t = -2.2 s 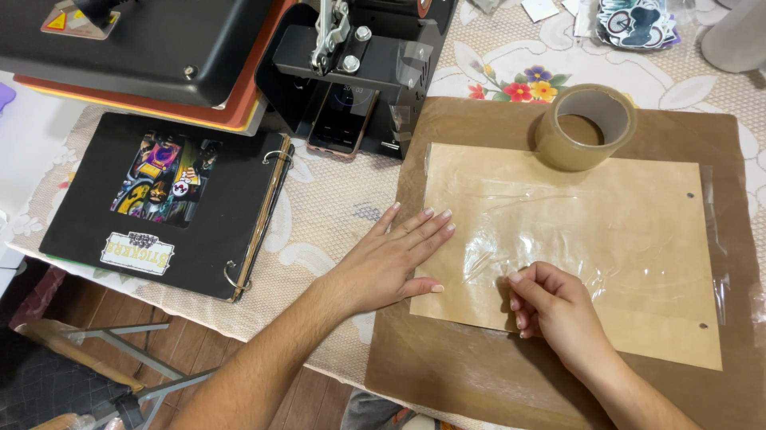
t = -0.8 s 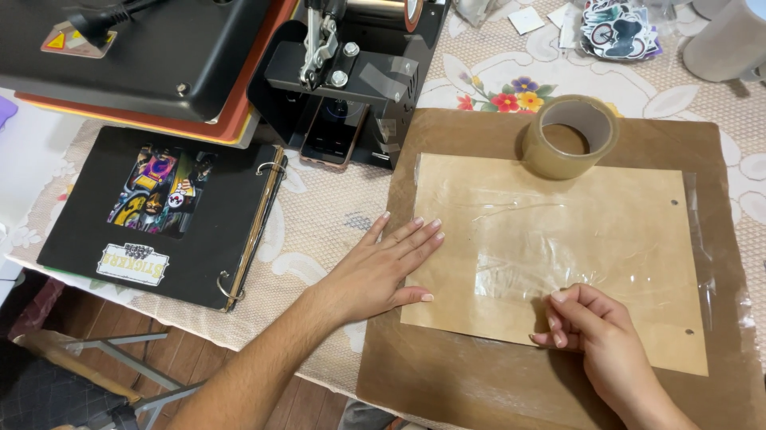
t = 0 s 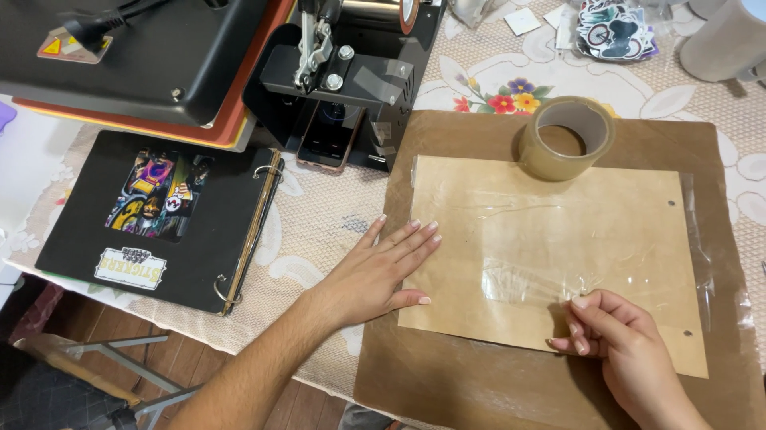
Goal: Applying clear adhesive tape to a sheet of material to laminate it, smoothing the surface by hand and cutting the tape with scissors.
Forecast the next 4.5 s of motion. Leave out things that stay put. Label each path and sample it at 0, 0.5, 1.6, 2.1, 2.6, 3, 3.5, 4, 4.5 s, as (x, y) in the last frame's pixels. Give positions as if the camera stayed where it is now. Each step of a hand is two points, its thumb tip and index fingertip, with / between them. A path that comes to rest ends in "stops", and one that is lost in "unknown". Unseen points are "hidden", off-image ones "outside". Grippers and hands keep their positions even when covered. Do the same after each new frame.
strip of clear tape: (527, 282) (539, 285) (489, 265) (474, 275) (455, 274) stops
left hand: (430, 299)/(439, 237) (431, 299)/(440, 238) (508, 254)/(467, 274) (442, 253)/(441, 264) (412, 262)/(410, 256) (416, 260)/(409, 264) (410, 259)/(407, 258) (414, 256)/(410, 254) (411, 249)/(406, 257)
right hand: (577, 303)/(583, 325) (596, 306)/(600, 329) (493, 273)/(507, 279) (492, 274)/(503, 257) (503, 262)/(504, 228) (505, 264)/(510, 225) (524, 270)/(518, 225) (533, 272)/(524, 224) (532, 271)/(523, 229)

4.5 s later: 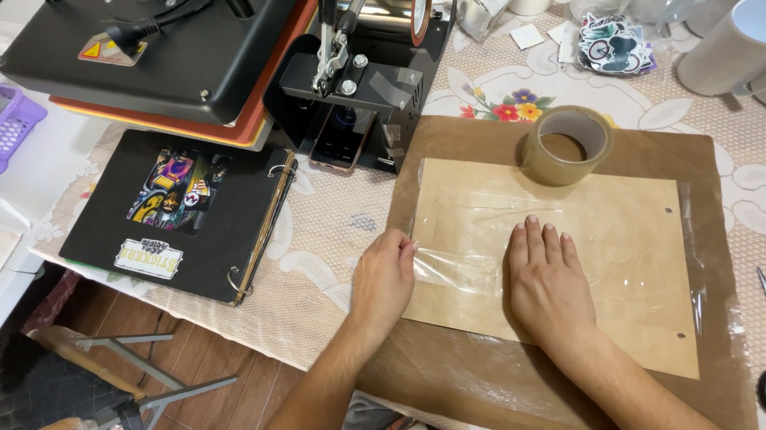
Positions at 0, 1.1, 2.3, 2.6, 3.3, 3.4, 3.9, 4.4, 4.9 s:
roll of clear packing tape: (567, 146) (567, 146) (567, 146) (567, 146) (567, 146) (567, 146) (567, 146) (604, 225) (612, 275)
left hand: (414, 245)/(409, 253) (550, 297)/(493, 218) (450, 304)/(409, 235) (544, 342)/(540, 272) (535, 346)/(538, 272) (517, 345)/(519, 270) (460, 300)/(443, 234) (525, 300)/(507, 229) (561, 306)/(600, 290)
right hand: (530, 270)/(522, 230) (535, 271)/(524, 221) (680, 248)/(674, 187) (540, 341)/(552, 283) (622, 346)/(632, 305) (639, 343)/(651, 306) (569, 209)/(587, 146) (584, 280)/(590, 262) (634, 334)/(626, 276)

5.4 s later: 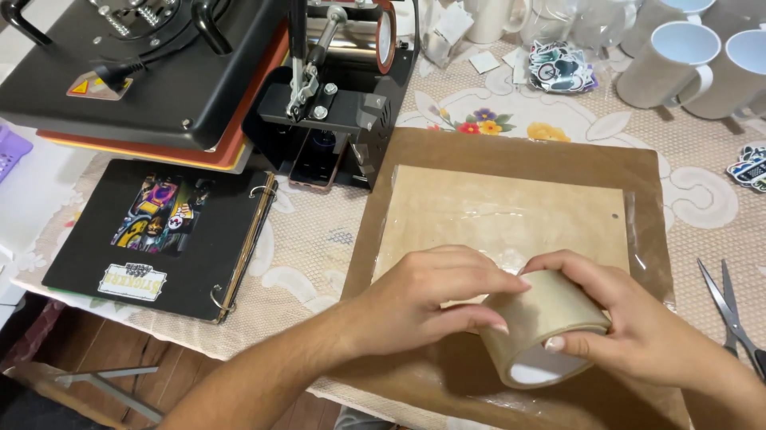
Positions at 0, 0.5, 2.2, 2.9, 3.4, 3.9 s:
roll of clear packing tape: (545, 327) (540, 325) (550, 294) (591, 334) (664, 370) (733, 403)
long strip of clear tape: hidden hidden hidden (471, 290) (510, 334) (489, 335)
left hand: (503, 323)/(521, 290) (509, 305)/(523, 284) (502, 259)/(510, 236) (401, 261)/(407, 261) (347, 284)/(348, 284) (344, 286)/(342, 287)
right hand: (546, 339)/(523, 276) (540, 329)/(517, 276) (577, 295)/(590, 285) (638, 348)/(628, 298) unknown

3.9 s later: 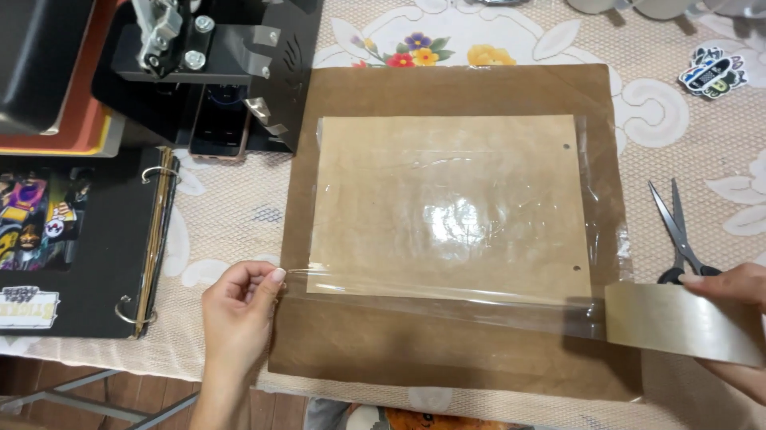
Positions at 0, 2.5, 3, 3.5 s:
roll of clear packing tape: (682, 322) hidden hidden (687, 297)
long strip of clear tape: (445, 299) (469, 278) stops
left hand: (279, 272)/(278, 273) (298, 275)/(298, 275) stops

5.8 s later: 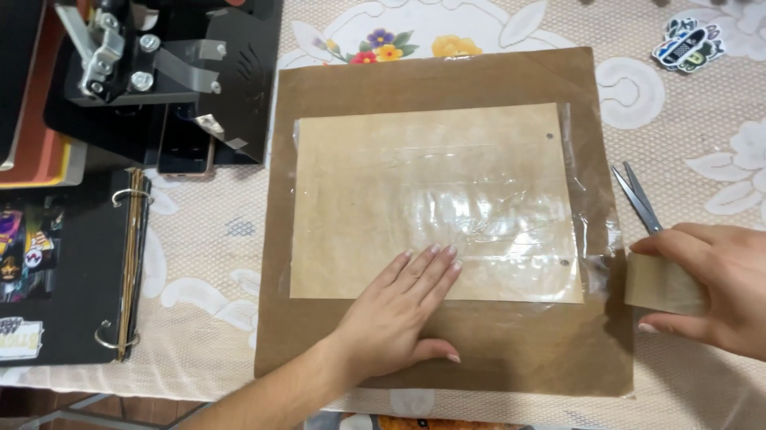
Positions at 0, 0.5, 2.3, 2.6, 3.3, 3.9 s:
roll of clear packing tape: (668, 284) (662, 290) (664, 229) (671, 230) (673, 225) (615, 117)
black-handled scissors: (652, 223) (652, 223) outside (677, 397) (658, 345) (692, 234)
long strip of clear tape: (455, 278) (446, 281) (478, 284) stops
left hand: (464, 358)/(459, 265) (526, 370)/(538, 297) (611, 258)/(631, 255) (616, 262)/(643, 254) (616, 260)/(648, 250) (601, 178)/(603, 175)
right hand: (643, 328)/(638, 253) (641, 331)/(637, 258) outside/(750, 389) outside (621, 370)/(660, 385) (707, 278)/(760, 233)

